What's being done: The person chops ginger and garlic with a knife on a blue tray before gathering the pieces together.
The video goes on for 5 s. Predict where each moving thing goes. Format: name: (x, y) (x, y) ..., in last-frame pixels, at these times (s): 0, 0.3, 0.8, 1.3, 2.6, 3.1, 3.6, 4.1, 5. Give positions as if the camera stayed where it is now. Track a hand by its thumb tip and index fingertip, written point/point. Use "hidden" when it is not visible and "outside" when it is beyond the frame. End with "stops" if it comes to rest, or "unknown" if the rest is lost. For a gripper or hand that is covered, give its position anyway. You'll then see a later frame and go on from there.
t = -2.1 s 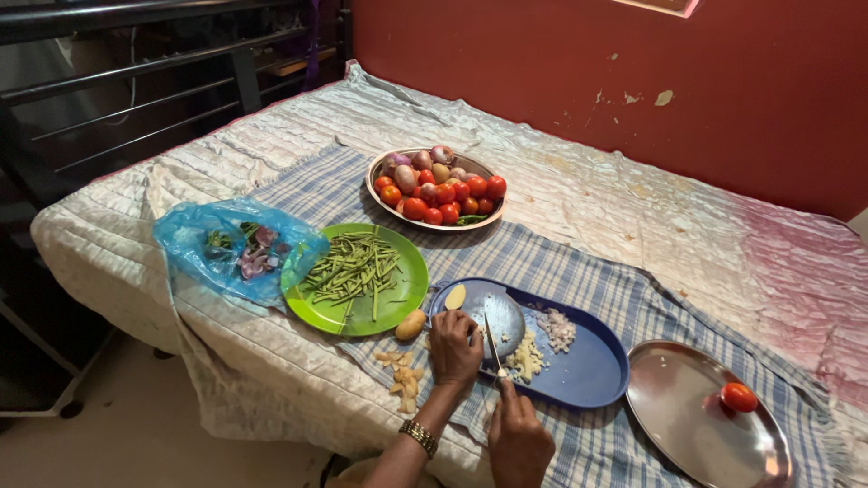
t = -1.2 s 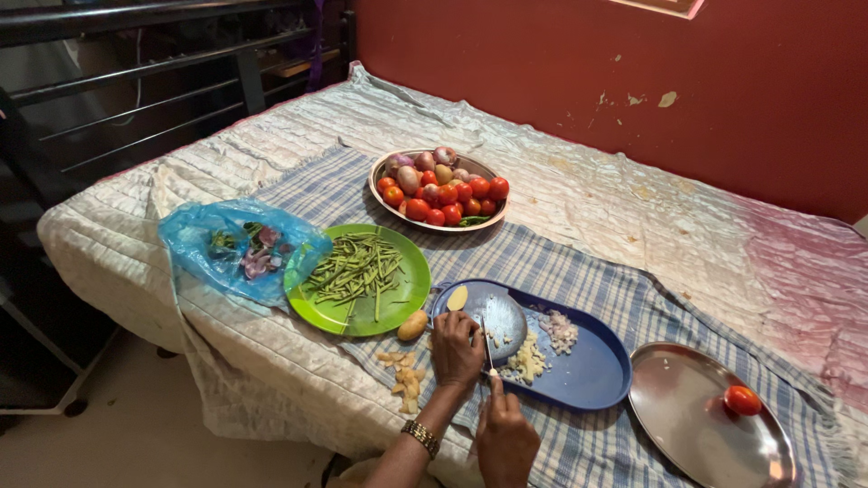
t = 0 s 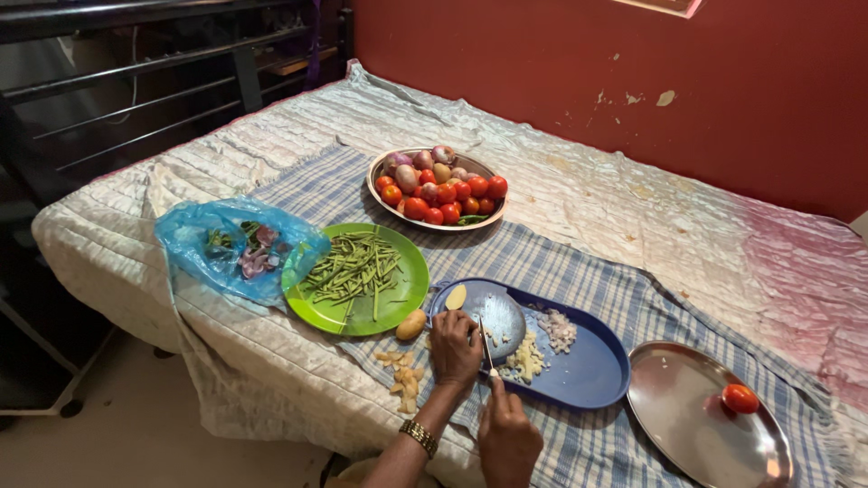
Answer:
small kitchen knife: (490, 358) (487, 357) (495, 357) (486, 355) (490, 361) (492, 362) (488, 357) (493, 369) (519, 363)
right hand: (486, 403)/(498, 376) (485, 399)/(496, 377) (497, 403)/(506, 379) (485, 398)/(496, 377) (494, 404)/(500, 379) (495, 404)/(503, 380) (490, 397)/(498, 372) (497, 413)/(503, 383) (524, 405)/(531, 381)

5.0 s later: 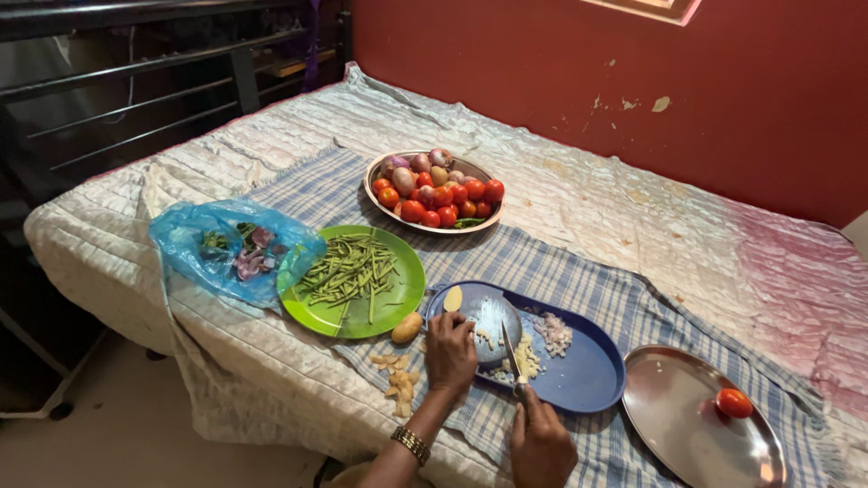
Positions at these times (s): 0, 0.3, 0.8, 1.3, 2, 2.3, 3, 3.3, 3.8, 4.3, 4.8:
small kitchen knife: (515, 366) (502, 368) (502, 371) (501, 370) (501, 366) (501, 367) (496, 365) (495, 362) (492, 364) (489, 371) (507, 366)
left hand: (471, 336)/(470, 326) (474, 337)/(477, 325) (468, 333)/(467, 326) (487, 343)/(475, 327) (480, 338)/(478, 327) (476, 337)/(476, 321) (479, 335)/(478, 331) (478, 334)/(478, 331) (480, 336)/(476, 332) (479, 336)/(473, 330) (468, 329)/(471, 323)
right hand: (520, 408)/(527, 384) (508, 411)/(515, 388) (510, 414)/(517, 391) (509, 411)/(517, 389) (508, 408)/(515, 386) (509, 408)/(515, 386) (503, 407)/(509, 384) (503, 402)/(506, 380) (496, 408)/(501, 382) (490, 415)/(494, 383) (515, 412)/(522, 388)

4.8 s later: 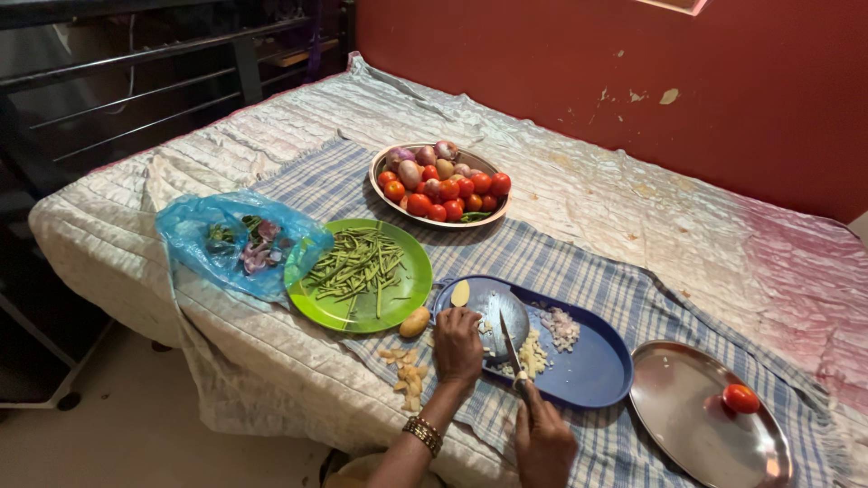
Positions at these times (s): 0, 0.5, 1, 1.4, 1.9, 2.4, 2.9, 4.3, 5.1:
small kitchen knife: (515, 361) (495, 357) (495, 355) (494, 353) (491, 351) (503, 361) (529, 362) (495, 358) (504, 363)
left hand: (475, 323)/(479, 317) (470, 333)/(474, 321) (474, 332)/(473, 329) (476, 334)/(473, 331) (480, 333)/(474, 330) (476, 331)/(474, 327) (474, 344)/(481, 337) (485, 340)/(482, 338) (472, 330)/(473, 317)
right hand: (523, 406)/(530, 382) (500, 400)/(509, 375) (497, 396)/(507, 376) (497, 395)/(505, 372) (488, 395)/(499, 372) (499, 399)/(511, 375) (535, 401)/(543, 379) (496, 401)/(506, 376) (511, 406)/(518, 381)

